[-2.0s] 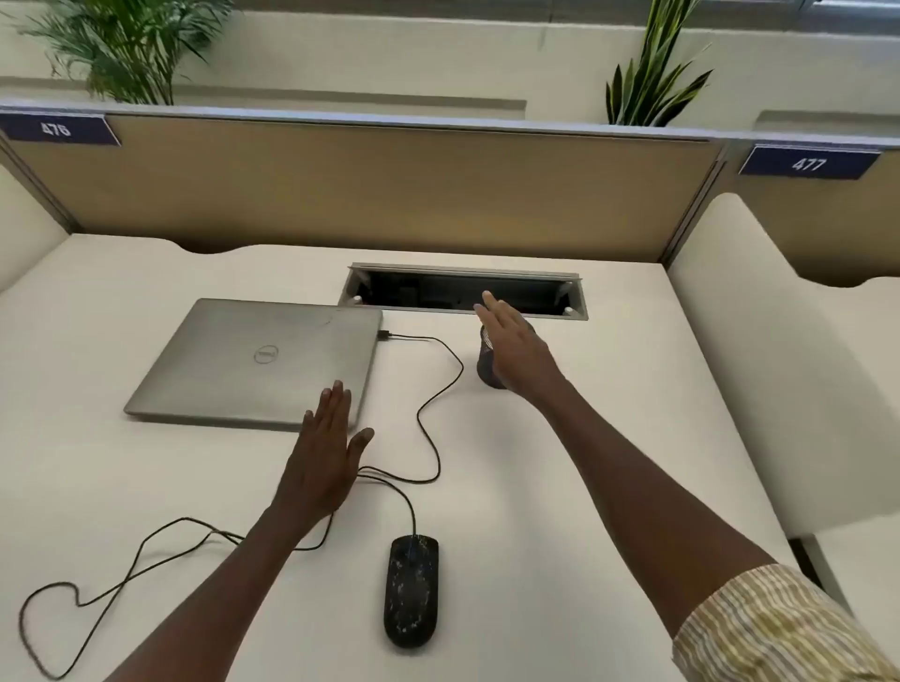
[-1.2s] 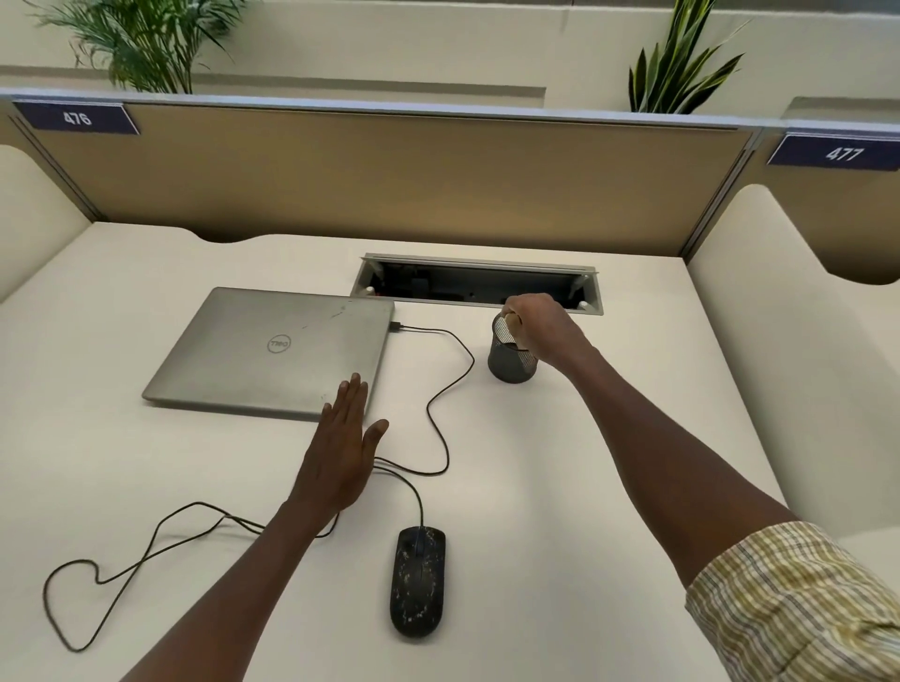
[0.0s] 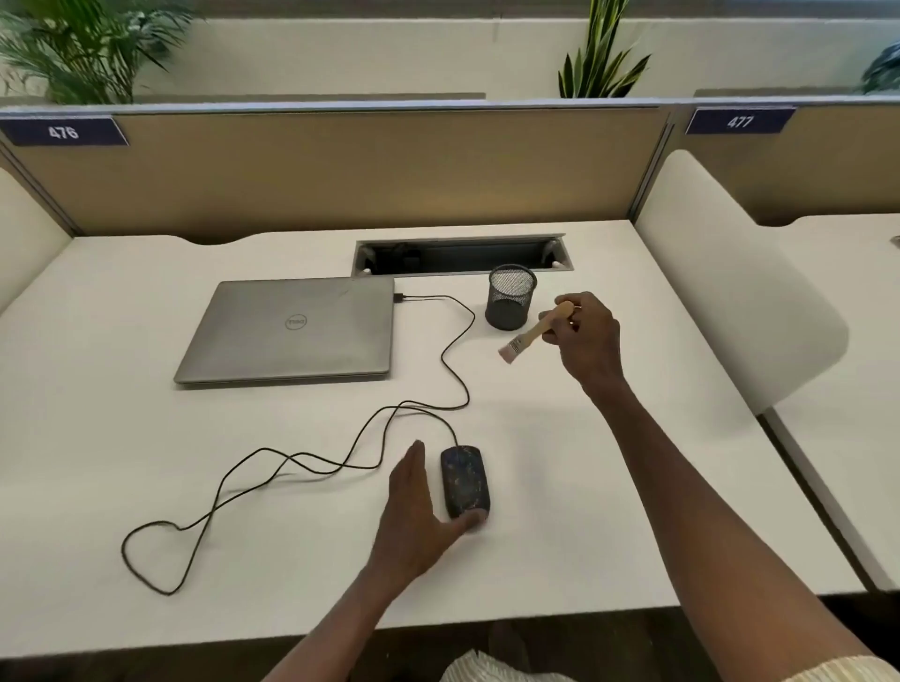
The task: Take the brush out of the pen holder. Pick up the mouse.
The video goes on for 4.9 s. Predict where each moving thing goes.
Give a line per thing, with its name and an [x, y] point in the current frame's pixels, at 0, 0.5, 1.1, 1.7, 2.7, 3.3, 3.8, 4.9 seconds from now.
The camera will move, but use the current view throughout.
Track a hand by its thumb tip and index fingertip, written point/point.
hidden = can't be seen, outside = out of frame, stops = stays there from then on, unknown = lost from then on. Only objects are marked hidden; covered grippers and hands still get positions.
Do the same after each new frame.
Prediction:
small wooden-handled brush: [537, 330] [557, 369] [549, 384] [543, 385] [554, 416] [527, 470] [485, 542] outside
black wired computer mouse: [465, 482] [465, 482] [465, 482] [458, 482] [446, 482] [417, 511] [362, 562] outside
left hand: [482, 512]/[414, 442] [489, 555]/[430, 439] [479, 545]/[429, 433] [470, 536]/[432, 438] [456, 538]/[441, 455] [422, 587]/[398, 459] [353, 657]/[356, 506] outside
right hand: [559, 315]/[558, 306] [579, 352]/[578, 340] [574, 368]/[569, 356] [563, 372]/[559, 358] [577, 403]/[575, 385] [555, 457]/[553, 438] [522, 537]/[519, 523] outside

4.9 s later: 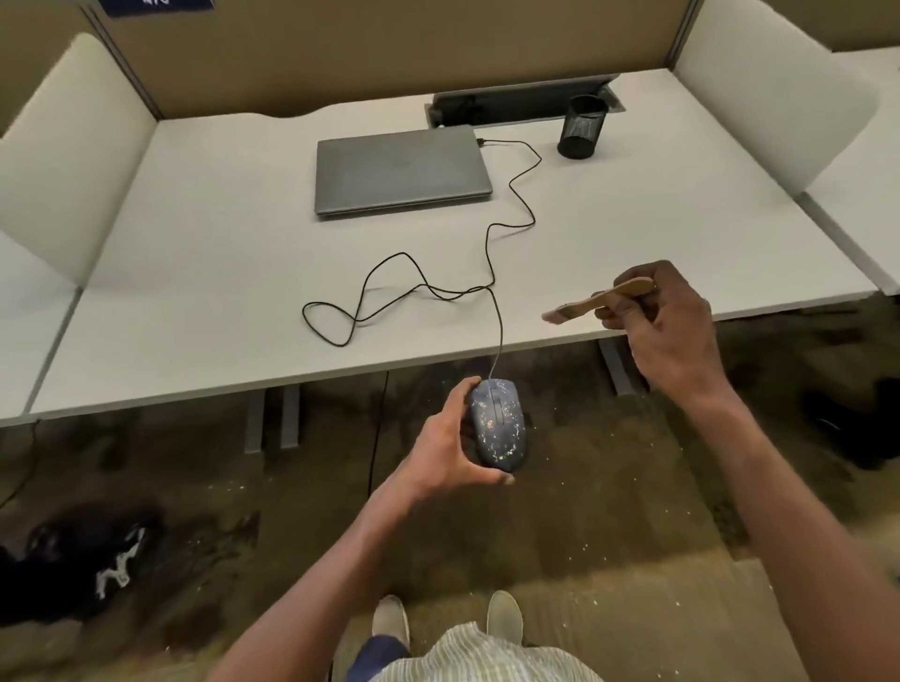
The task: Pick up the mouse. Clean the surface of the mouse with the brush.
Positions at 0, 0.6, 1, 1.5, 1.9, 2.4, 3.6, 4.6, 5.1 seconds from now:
small wooden-handled brush: [598, 300] [532, 402] [541, 397] [533, 376] [543, 384] [556, 382] [578, 387] [566, 405] [579, 403]
black wired computer mouse: [498, 423] [456, 474] [482, 467] [491, 447] [492, 453] [502, 455] [513, 452] [520, 447] [515, 444]
left hand: [512, 484]/[480, 381] [458, 536]/[447, 424] [485, 527]/[471, 420] [494, 506]/[477, 404] [495, 512]/[479, 408] [505, 515]/[490, 409] [516, 515]/[498, 405] [526, 510]/[504, 399] [523, 506]/[499, 397]
right hand: [613, 296]/[618, 283] [543, 399]/[555, 380] [551, 386]/[570, 365] [542, 360]/[562, 342] [550, 369]/[571, 351] [565, 367]/[589, 349] [593, 378]/[614, 360] [575, 392]/[603, 369] [591, 391]/[621, 367]

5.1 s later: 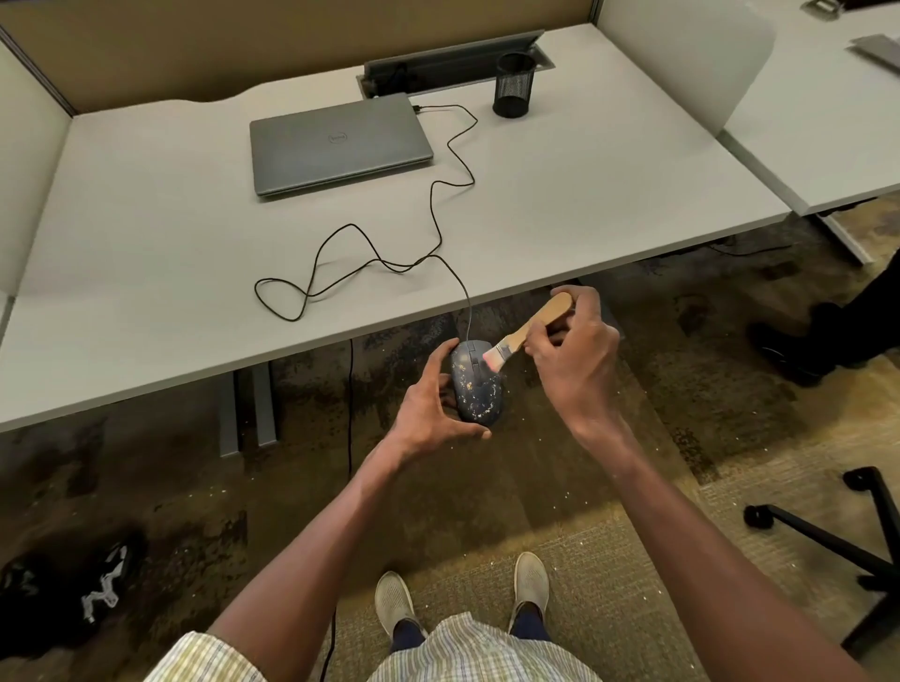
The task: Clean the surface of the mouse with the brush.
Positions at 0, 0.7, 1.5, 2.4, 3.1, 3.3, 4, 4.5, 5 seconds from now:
small wooden-handled brush: [527, 330] [540, 333] [522, 355] [529, 349] [520, 354] [526, 347] [518, 381] [529, 389] [534, 359]
black wired computer mouse: [477, 382] [477, 383] [476, 380] [474, 373] [470, 368] stops
left hand: [489, 437]/[457, 342] [494, 438]/[456, 342] [495, 435]/[453, 341] [492, 430]/[451, 334] [488, 422]/[445, 331] [487, 423]/[444, 331] [488, 418]/[445, 329] [484, 417]/[444, 329] [484, 426]/[448, 330]
right hand: [536, 317]/[561, 292] [548, 323]/[572, 297] [531, 345]/[555, 316] [556, 351]/[547, 332] [529, 346]/[546, 326] [534, 341]/[552, 321] [526, 381]/[541, 357] [542, 388]/[553, 368] [556, 360]/[563, 335]

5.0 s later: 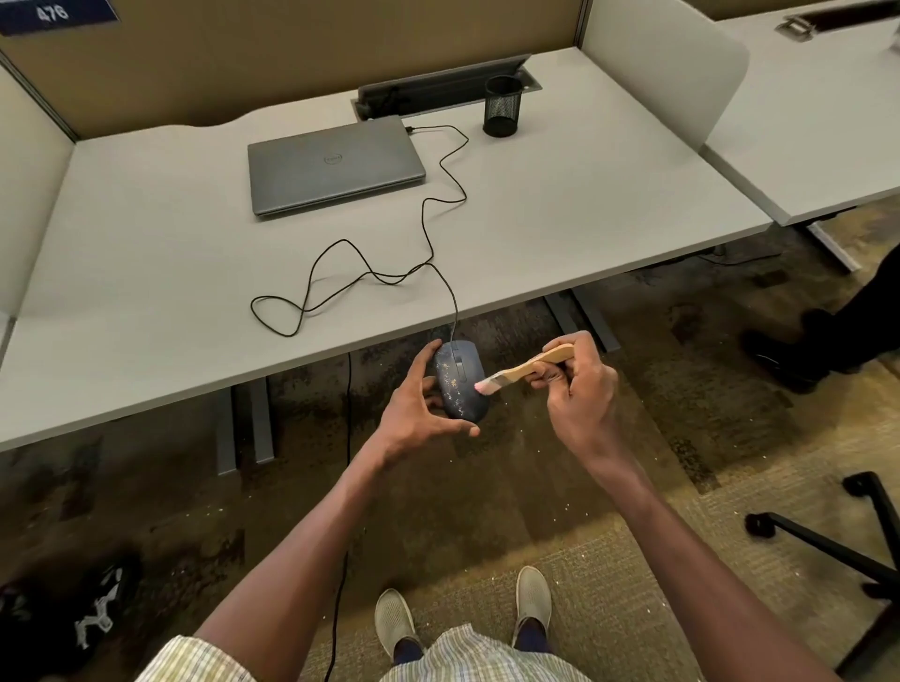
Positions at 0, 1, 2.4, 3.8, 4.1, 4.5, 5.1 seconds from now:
small wooden-handled brush: [525, 368] [531, 384] [485, 333] [505, 386] [516, 354] [516, 365] [504, 345]
black wired computer mouse: [461, 380] [458, 379] [462, 388] [446, 360] [446, 366] [446, 372] [453, 377]
left hand: [477, 436]/[441, 343] [476, 436]/[436, 340] [475, 447]/[441, 346] [469, 415]/[419, 326] [466, 420]/[419, 330] [471, 429]/[424, 333] [469, 434]/[432, 336]
right hand: [546, 369]/[552, 345] [568, 380]/[551, 361] [517, 325]/[493, 317] [549, 384]/[521, 369] [552, 363]/[536, 338] [554, 361]/[537, 343] [541, 340]/[523, 321]

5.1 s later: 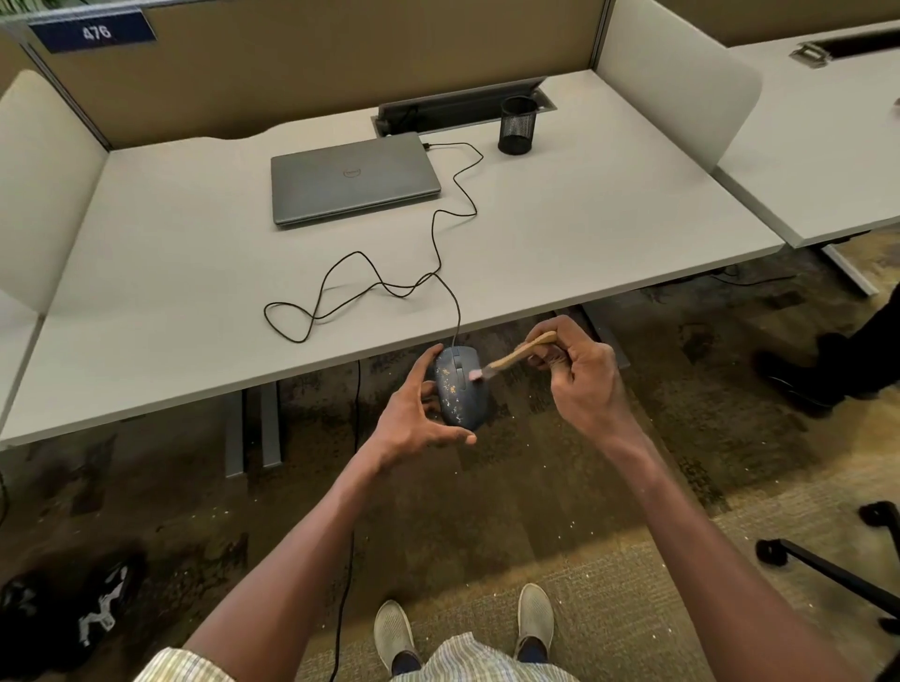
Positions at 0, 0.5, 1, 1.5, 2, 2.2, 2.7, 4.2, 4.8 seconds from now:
small wooden-handled brush: [512, 357] [529, 348] [500, 331] [518, 333] [499, 352] [492, 352] hidden [523, 359] [492, 320]
black wired computer mouse: [461, 387] [460, 386] [463, 390] [462, 390] [466, 388] [465, 385] [463, 382] [464, 372] [477, 376]
left hand: [475, 443]/[442, 346] [476, 443]/[438, 346] [475, 445]/[443, 348] [475, 446]/[445, 349] [479, 444]/[449, 340] [476, 441]/[449, 338] [474, 444]/[448, 332] [471, 410]/[429, 370] [480, 411]/[438, 370]
right hand: [548, 353]/[531, 334] [545, 334]/[549, 327] [516, 320]/[521, 309] [533, 321]/[538, 311] [509, 336]/[504, 332] [504, 335]/[495, 338] [482, 337]/[472, 347] [531, 345]/[545, 334] [497, 313]/[494, 249]

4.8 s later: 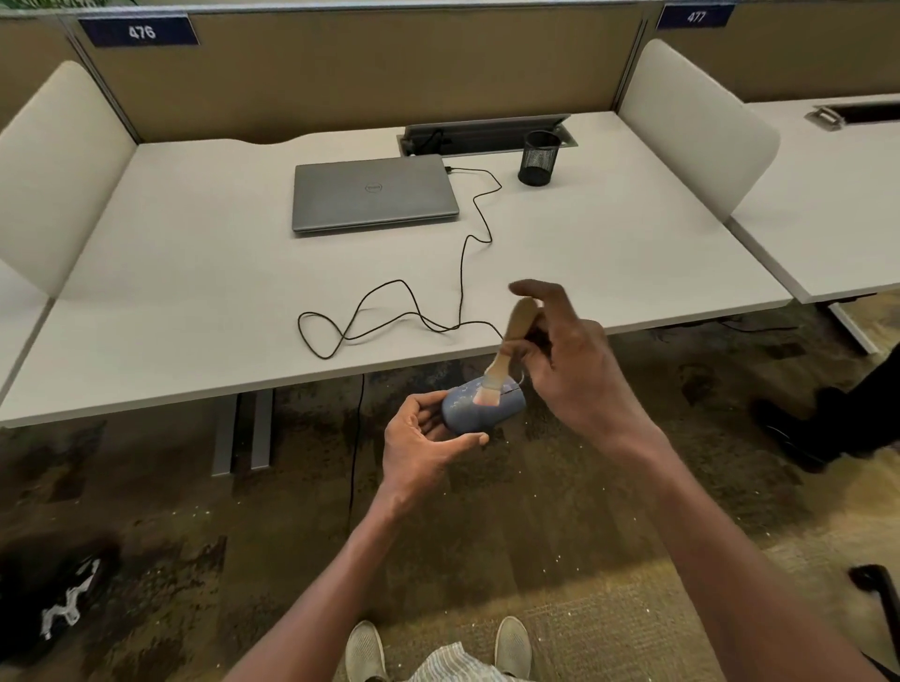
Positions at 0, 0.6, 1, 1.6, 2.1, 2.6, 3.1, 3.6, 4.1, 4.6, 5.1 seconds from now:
small wooden-handled brush: [506, 353] [454, 394] [446, 396] [433, 401] [435, 387] [447, 377] [441, 376] [444, 377] [457, 391] [465, 378] [461, 370]
black wired computer mouse: [482, 405] [496, 441] [488, 454] [470, 455] [465, 448] [467, 444] [466, 445] [465, 442] [462, 441] [462, 443] [463, 449]
left hand: [483, 441]/[444, 395] [497, 472]/[461, 430] [485, 495]/[455, 452] [466, 493]/[437, 450] [462, 487]/[431, 445] [463, 483]/[432, 440] [460, 486]/[432, 441] [459, 484]/[432, 438] [457, 477]/[426, 432] [456, 482]/[427, 436] [454, 490]/[429, 443]
right hand: [511, 347]/[515, 285] [445, 380]/[425, 334] [439, 384]/[423, 335] [427, 385]/[414, 337] [431, 376]/[424, 326] [447, 367]/[436, 322] [439, 364]/[427, 318] [439, 356]/[436, 305] [455, 380]/[445, 342] [474, 361]/[462, 334] [460, 359]/[461, 307]

